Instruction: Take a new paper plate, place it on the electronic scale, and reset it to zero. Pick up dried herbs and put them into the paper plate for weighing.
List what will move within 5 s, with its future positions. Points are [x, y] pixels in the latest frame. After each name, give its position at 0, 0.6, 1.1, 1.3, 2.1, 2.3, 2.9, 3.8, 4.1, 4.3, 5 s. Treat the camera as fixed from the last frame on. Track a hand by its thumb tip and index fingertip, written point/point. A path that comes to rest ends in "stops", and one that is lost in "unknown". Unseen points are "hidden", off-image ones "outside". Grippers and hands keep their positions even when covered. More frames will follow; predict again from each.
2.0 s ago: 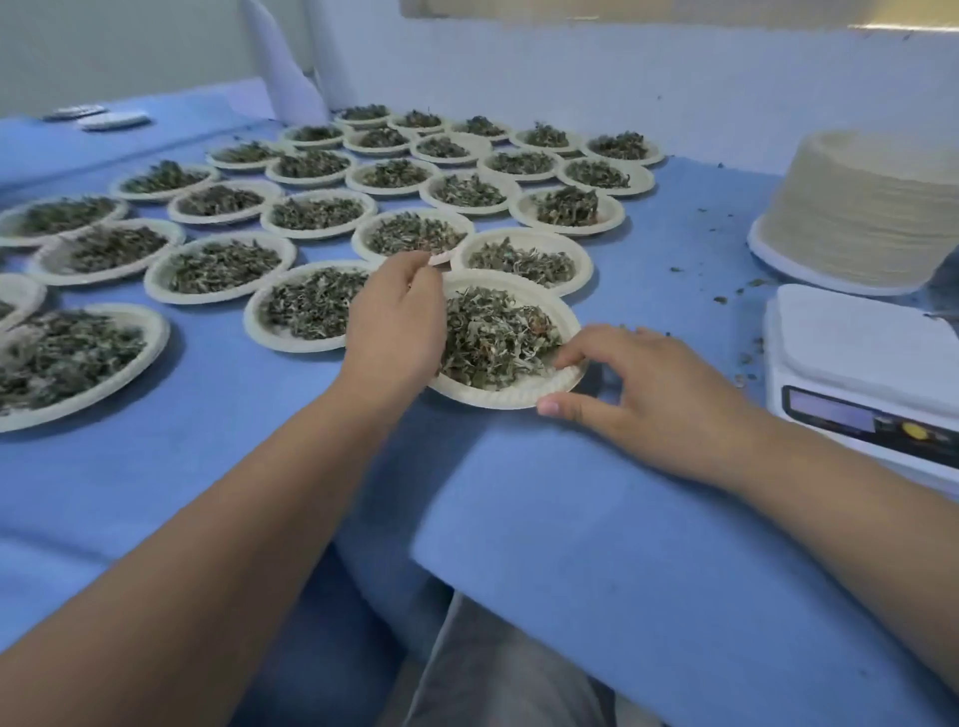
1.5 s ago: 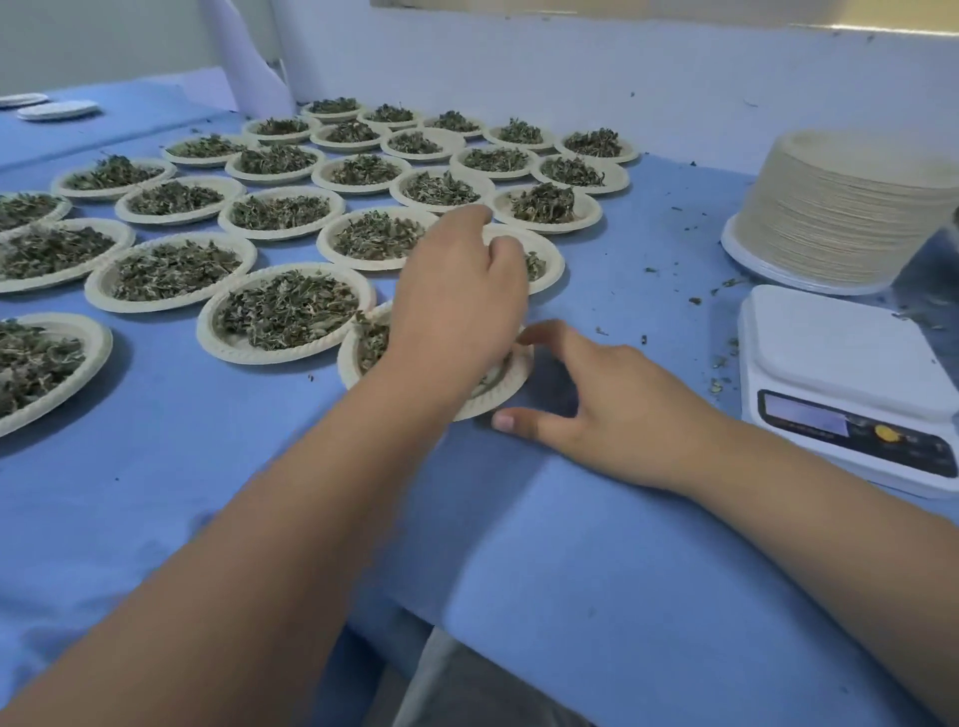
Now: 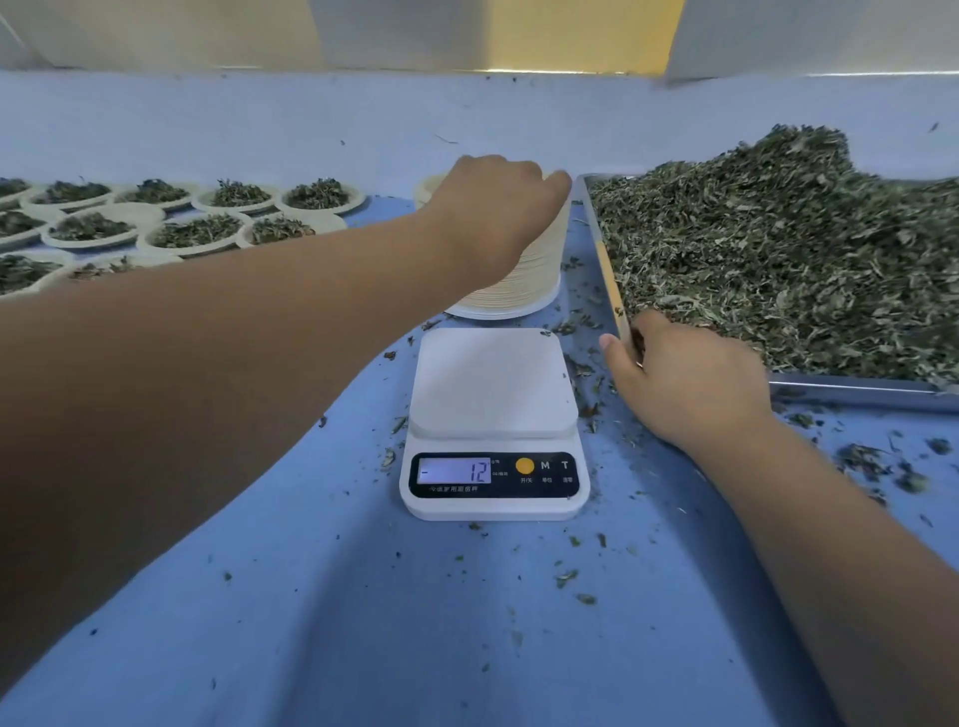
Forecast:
beige paper plate: [491, 189] [518, 206] [487, 323] [476, 353] [484, 382] stops
handful of dried herbs: hidden hidden hidden hidden hidden hidden [663, 326] [491, 318] [478, 388] stops
left hand: [496, 208]/[537, 183] [431, 230]/[455, 226] [397, 314]/[401, 290] [390, 342]/[380, 309] [376, 286]/[401, 280] [380, 290]/[405, 287] [381, 293]/[410, 290] [390, 300]/[416, 293] stops
right hand: [614, 329]/[647, 349] [622, 318]/[640, 317] [576, 337]/[573, 292] [595, 354]/[565, 303] [629, 312]/[664, 296] [614, 306]/[639, 330] [653, 276]/[674, 319] [474, 246]/[476, 273] [437, 271]/[450, 279] [483, 235]/[492, 265] [620, 328]/[660, 375]

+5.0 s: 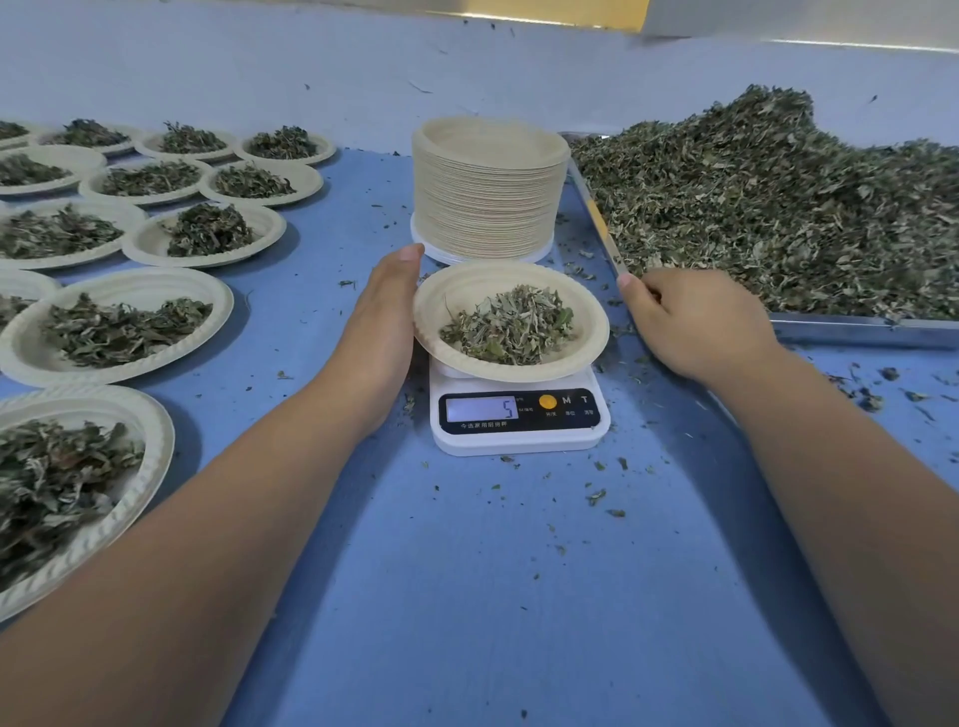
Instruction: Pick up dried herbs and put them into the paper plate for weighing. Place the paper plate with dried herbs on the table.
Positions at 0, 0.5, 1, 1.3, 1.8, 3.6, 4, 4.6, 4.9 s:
beige paper plate: [511, 322] [511, 322] [511, 322] [511, 322] [511, 322] [286, 144] [351, 153] [367, 153] [370, 150]
handful of dried herbs: [509, 327] [509, 327] [509, 327] [509, 327] [509, 327] [289, 147] [353, 155] [370, 154] [372, 151]
pinch of dried herbs: hidden [622, 224] [494, 297] [494, 297] [494, 297] hidden hidden hidden hidden
left hand: [412, 245]/[428, 239] [394, 248]/[417, 245] [408, 252]/[425, 245] [439, 261]/[478, 258] [439, 263]/[464, 255] [247, 174]/[242, 162] [301, 197]/[295, 194] [298, 198]/[304, 187] [286, 201]/[296, 182]
right hand: [624, 273]/[659, 318] [626, 186]/[635, 235] [471, 246]/[478, 265] [548, 227]/[536, 268] [609, 284]/[628, 272] [288, 179]/[328, 188] [328, 169]/[360, 175] [352, 165]/[375, 167] [354, 167]/[376, 168]

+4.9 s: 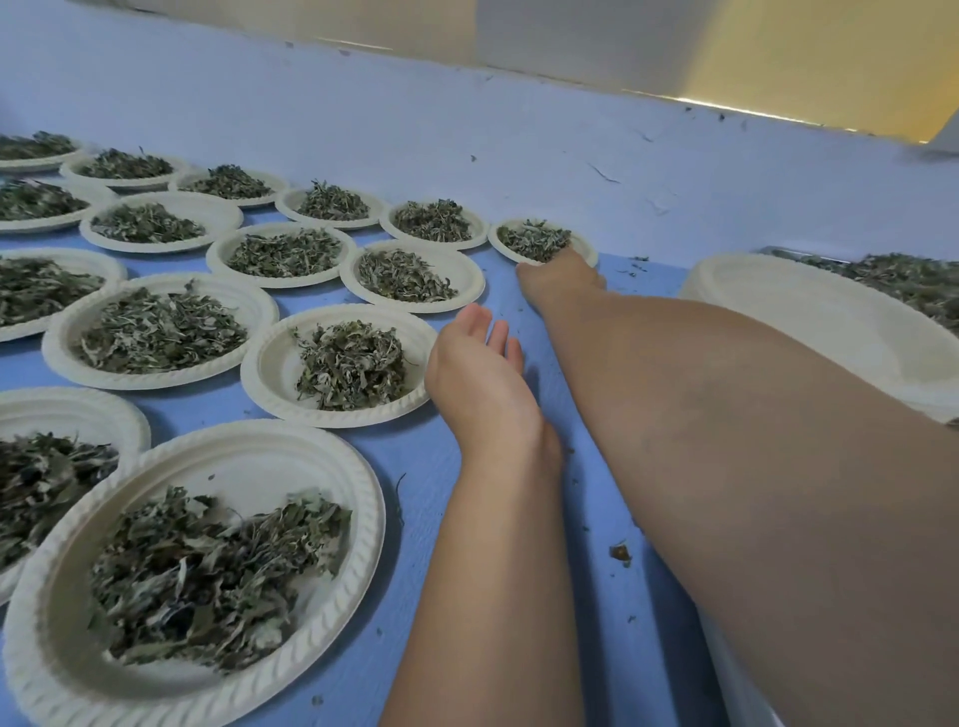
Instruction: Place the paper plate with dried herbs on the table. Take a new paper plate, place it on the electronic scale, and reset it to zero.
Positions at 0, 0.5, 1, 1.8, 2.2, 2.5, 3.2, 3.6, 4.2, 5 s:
beige paper plate: hidden hidden [853, 331] [853, 331] [883, 332] [888, 336] [902, 341] [917, 344] outside [953, 677]
left hand: [464, 333]/[481, 306] [483, 333]/[503, 309] [669, 294]/[709, 268] [840, 391]/[881, 364] [840, 379]/[908, 352] [852, 374]/[946, 342] [905, 371]/outside [896, 372]/outside [823, 434]/[870, 422] [705, 606]/[824, 617]
right hand: [524, 267]/[544, 266] [526, 270]/[556, 251] [745, 308]/[704, 285] outside outside outside outside outside outside outside

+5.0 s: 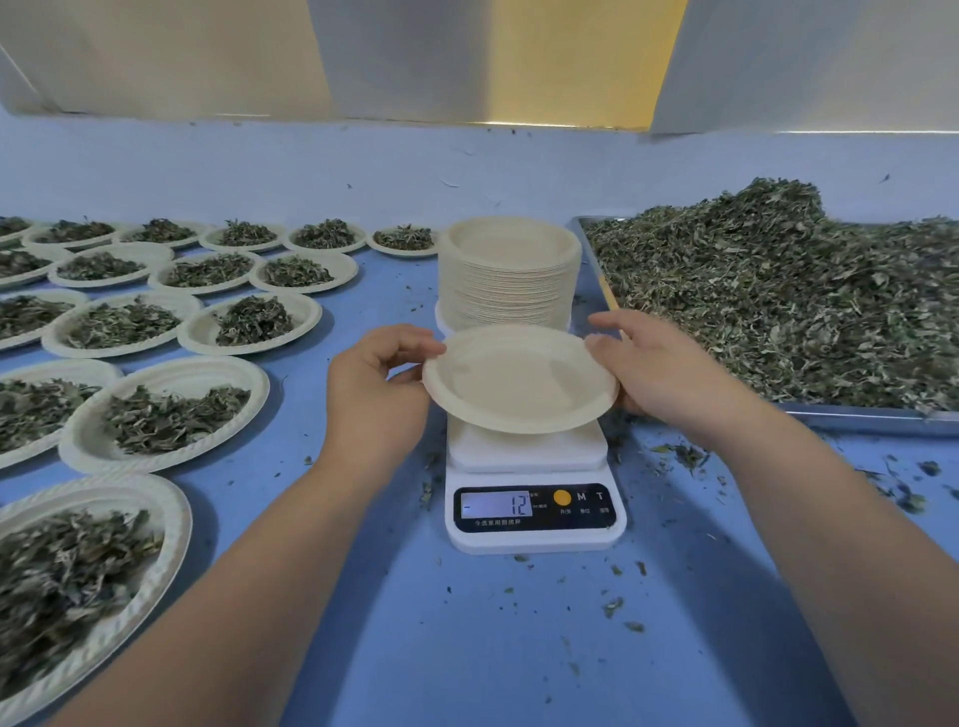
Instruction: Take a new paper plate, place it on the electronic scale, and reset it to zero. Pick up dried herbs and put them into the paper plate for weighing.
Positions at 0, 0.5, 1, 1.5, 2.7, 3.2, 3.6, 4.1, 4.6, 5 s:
beige paper plate: [518, 378] [522, 404] [522, 404] [522, 404] [522, 404] [522, 404] [522, 404] [522, 404] [521, 406] [499, 402]
handful of dried herbs: hidden hidden hidden [685, 335] [547, 369] [522, 397] [522, 397] [522, 397] [517, 399] [492, 397]
left hand: [424, 382]/[443, 354] [397, 377]/[417, 351] [409, 360]/[433, 342] [411, 362]/[436, 344] [418, 358]/[443, 349] [419, 356]/[446, 348] [416, 362]/[443, 351] [419, 361]/[445, 351] [444, 359]/[460, 341] [407, 369]/[429, 336]
right hand: [590, 331]/[581, 318] [659, 300]/[645, 309] [646, 346]/[645, 335] [655, 293]/[677, 304] [491, 308]/[487, 312] [617, 318]/[642, 341] [619, 339]/[661, 370] [634, 335]/[660, 359] [599, 396]/[599, 385] [555, 468]/[556, 421]

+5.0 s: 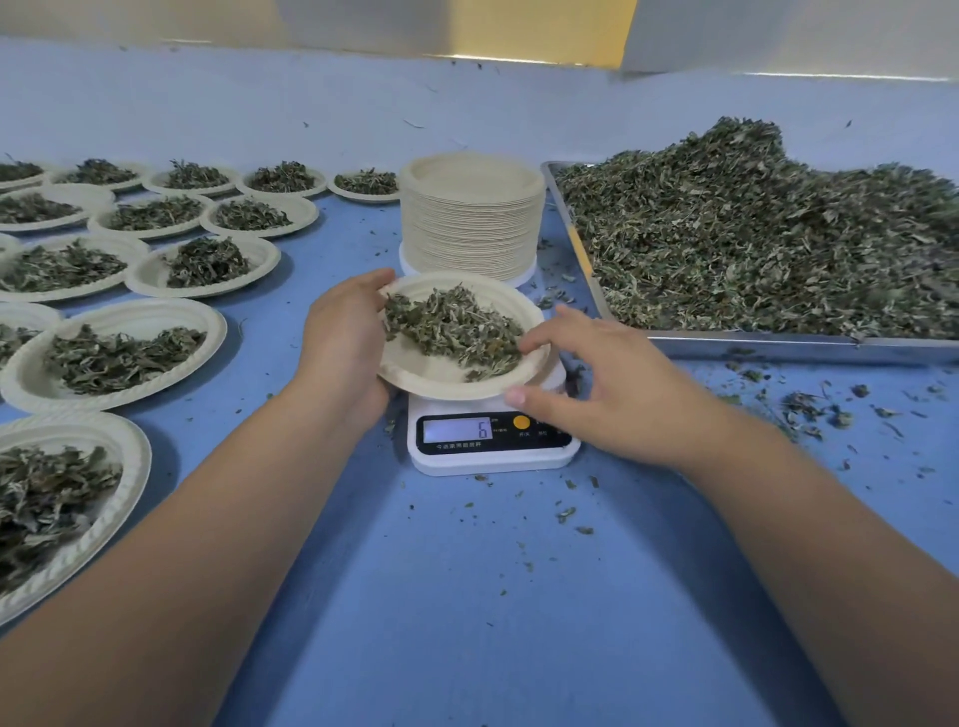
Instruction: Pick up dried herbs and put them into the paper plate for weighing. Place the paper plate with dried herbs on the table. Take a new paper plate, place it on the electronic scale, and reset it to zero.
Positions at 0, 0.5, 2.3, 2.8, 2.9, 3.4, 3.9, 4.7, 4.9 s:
beige paper plate: [462, 334] [417, 294] [402, 227] [383, 229] [380, 229] [363, 231] stops
handful of dried herbs: [454, 330] [415, 288] [360, 215] hidden hidden hidden [368, 204] stops
left hand: [368, 304]/[390, 271] [323, 257]/[334, 235] unknown
right hand: [513, 391]/[516, 351] [462, 344]/[483, 315] [341, 233]/[380, 225] [316, 184]/[331, 164] [298, 163]/[302, 143] [426, 140]/[407, 111] [599, 280]/[613, 282] [598, 284]/[616, 316] [599, 285]/[618, 319]

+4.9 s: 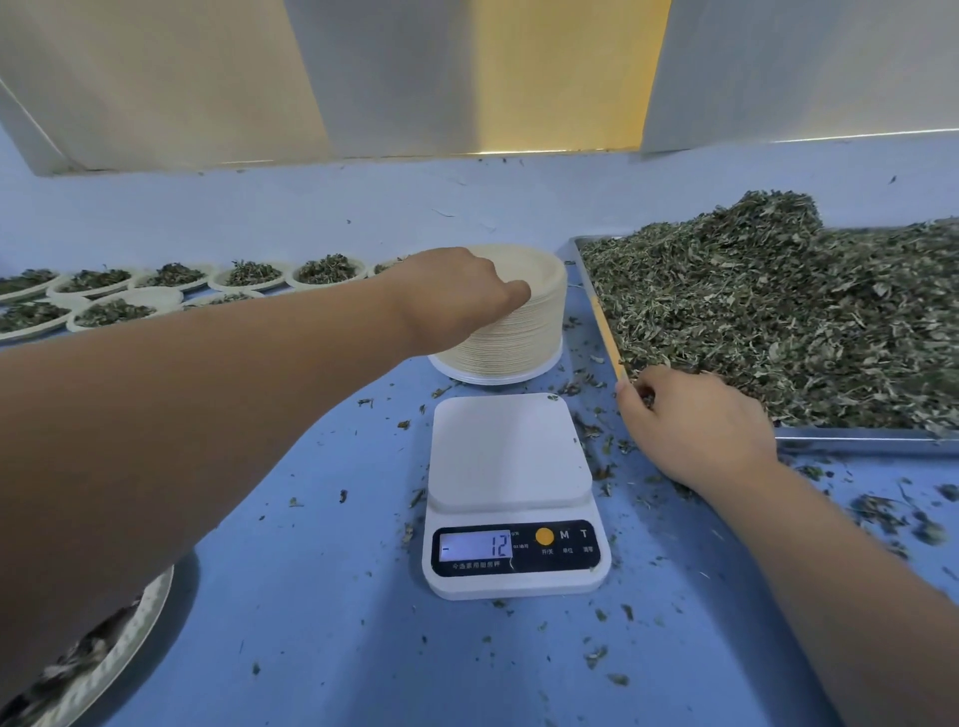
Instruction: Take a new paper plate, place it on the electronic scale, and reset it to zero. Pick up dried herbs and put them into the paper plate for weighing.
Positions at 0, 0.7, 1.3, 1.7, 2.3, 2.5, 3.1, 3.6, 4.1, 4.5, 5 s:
beige paper plate: [498, 273] [496, 272] [500, 264] [496, 271] [495, 271] [497, 271] [499, 256] [510, 373] [506, 457] stops
handful of dried herbs: hidden hidden hidden hidden hidden hidden hidden hidden hidden [660, 387] [510, 362]
left hand: [468, 287]/[520, 274] [479, 289]/[528, 263] [451, 278]/[482, 261] [484, 286]/[473, 283] [504, 289]/[497, 293] [497, 288]/[482, 297] [470, 269]/[478, 266] [418, 381]/[432, 363] [391, 447]/[417, 391] [388, 417]/[409, 393] [419, 423]/[432, 389]
right hand: [625, 376]/[649, 410] [623, 378]/[646, 409] [623, 378]/[646, 408] [623, 379]/[646, 407] [625, 378]/[647, 408] [625, 378]/[647, 408] [623, 378]/[648, 408] [644, 377]/[648, 399] [613, 375]/[656, 420] [643, 345]/[677, 389] [493, 309]/[531, 359]

